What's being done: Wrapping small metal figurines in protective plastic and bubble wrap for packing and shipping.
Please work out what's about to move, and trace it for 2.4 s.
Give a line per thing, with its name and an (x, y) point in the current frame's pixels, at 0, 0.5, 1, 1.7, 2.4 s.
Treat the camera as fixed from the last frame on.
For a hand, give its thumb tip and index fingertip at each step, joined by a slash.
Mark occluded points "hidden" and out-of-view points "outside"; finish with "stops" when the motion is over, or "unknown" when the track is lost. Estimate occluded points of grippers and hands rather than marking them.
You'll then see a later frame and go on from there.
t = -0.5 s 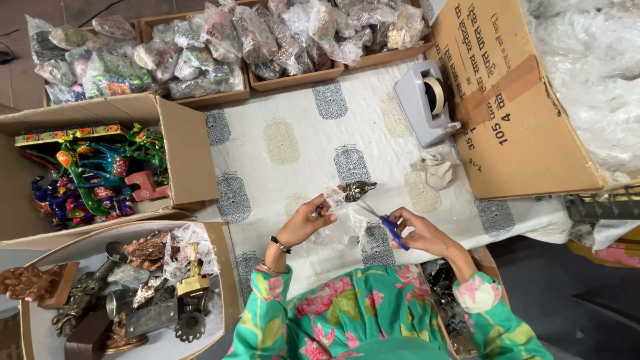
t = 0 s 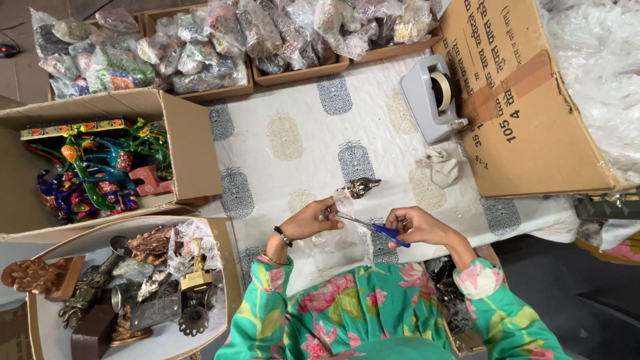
blue-handled scissors: (378, 229) (382, 226) (382, 230) (372, 217) (379, 217)
left hand: (343, 226)/(331, 219) (349, 224)/(350, 187) (359, 228)/(360, 222) (354, 216)/(353, 208) (291, 201)/(297, 189)
right hand: (392, 246)/(390, 234) (394, 243)/(396, 234) (386, 245)/(384, 237) (356, 241)/(371, 208) (367, 229)/(381, 207)

